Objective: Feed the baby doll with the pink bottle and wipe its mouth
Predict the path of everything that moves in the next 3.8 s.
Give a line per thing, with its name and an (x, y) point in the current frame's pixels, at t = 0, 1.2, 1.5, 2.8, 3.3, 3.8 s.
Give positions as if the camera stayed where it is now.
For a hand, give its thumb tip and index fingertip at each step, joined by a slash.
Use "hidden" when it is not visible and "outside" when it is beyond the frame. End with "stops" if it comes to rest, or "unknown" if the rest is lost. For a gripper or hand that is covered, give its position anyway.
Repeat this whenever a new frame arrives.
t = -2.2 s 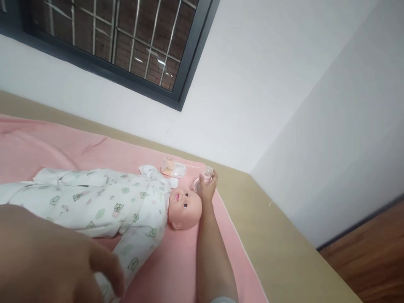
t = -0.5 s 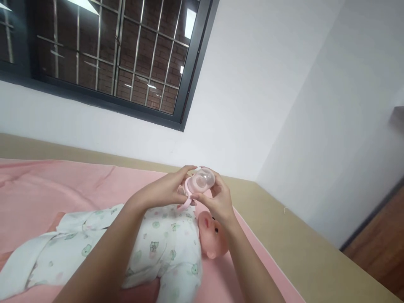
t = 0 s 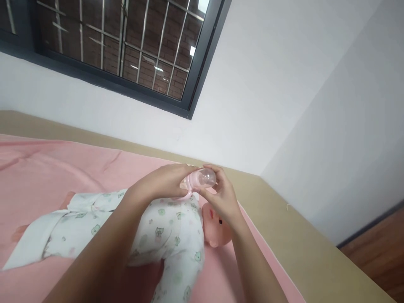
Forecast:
pink baby bottle: (191, 183) (197, 183) (178, 168) (142, 177) (154, 184) (154, 184)
clear bottle cap: (208, 178) (216, 178) (240, 167) hidden (224, 193) (222, 197)
left hand: (187, 190)/(201, 180) (193, 186)/(203, 178) (175, 176)/(181, 168) (137, 186)/(140, 170) (164, 160)/(165, 164) (220, 183)/(201, 190)
right hand: (194, 190)/(204, 167) (205, 184)/(213, 166) (232, 170)/(240, 157) unknown

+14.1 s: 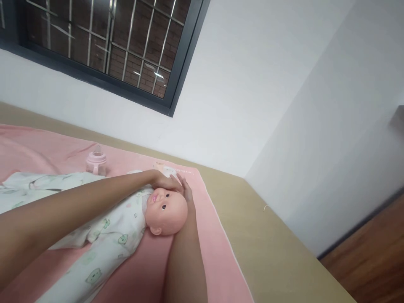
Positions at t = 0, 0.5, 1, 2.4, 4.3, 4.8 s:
folded white wipe: hidden hidden (160, 178) (150, 196) (156, 193) (158, 194)
left hand: (184, 195)/(178, 199) (182, 187)/(176, 189) (163, 169)/(160, 173) (152, 202)/(150, 200) (157, 194)/(157, 196) (157, 193)/(160, 197)
right hand: (182, 177)/(174, 174) (176, 184)/(167, 186) (170, 183)/(166, 187) (174, 182)/(168, 181) (168, 184)/(162, 186) unknown

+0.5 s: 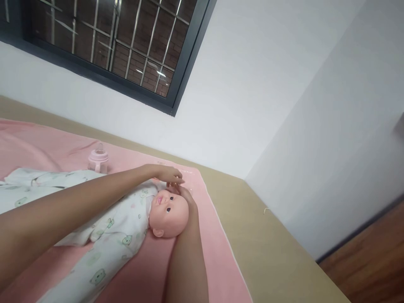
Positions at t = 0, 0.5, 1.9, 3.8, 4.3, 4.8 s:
folded white wipe: hidden (162, 178) (152, 196) (158, 193) (160, 194) (154, 193)
left hand: (184, 187)/(178, 190) (166, 169)/(162, 173) (154, 203)/(152, 200) (159, 194)/(159, 196) (159, 194)/(162, 198) (156, 195)/(156, 196)

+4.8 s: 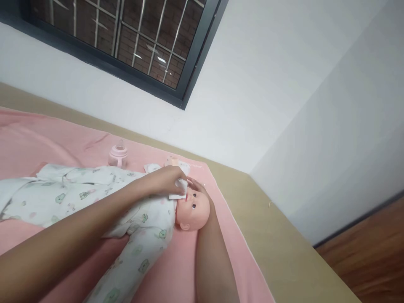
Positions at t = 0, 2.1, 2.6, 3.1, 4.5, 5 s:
left hand: (182, 192)/(181, 193) (185, 190)/(187, 194) (180, 184)/(180, 186) (180, 198)/(181, 199) (180, 187)/(181, 188) (186, 192)/(187, 195)

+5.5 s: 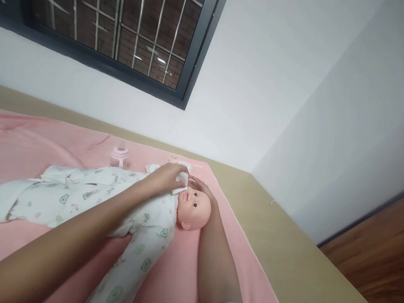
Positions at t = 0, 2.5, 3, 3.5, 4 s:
pink baby bottle: (120, 157) hidden hidden (151, 151) (176, 165)
clear bottle cap: hidden (204, 186) (204, 185) (214, 170) (191, 149)
folded white wipe: (181, 183) (182, 173) stops
right hand: (195, 179)/(190, 178) (217, 178)/(214, 175) (198, 186)/(207, 177) (208, 169)/(214, 164) (185, 155)/(193, 139)

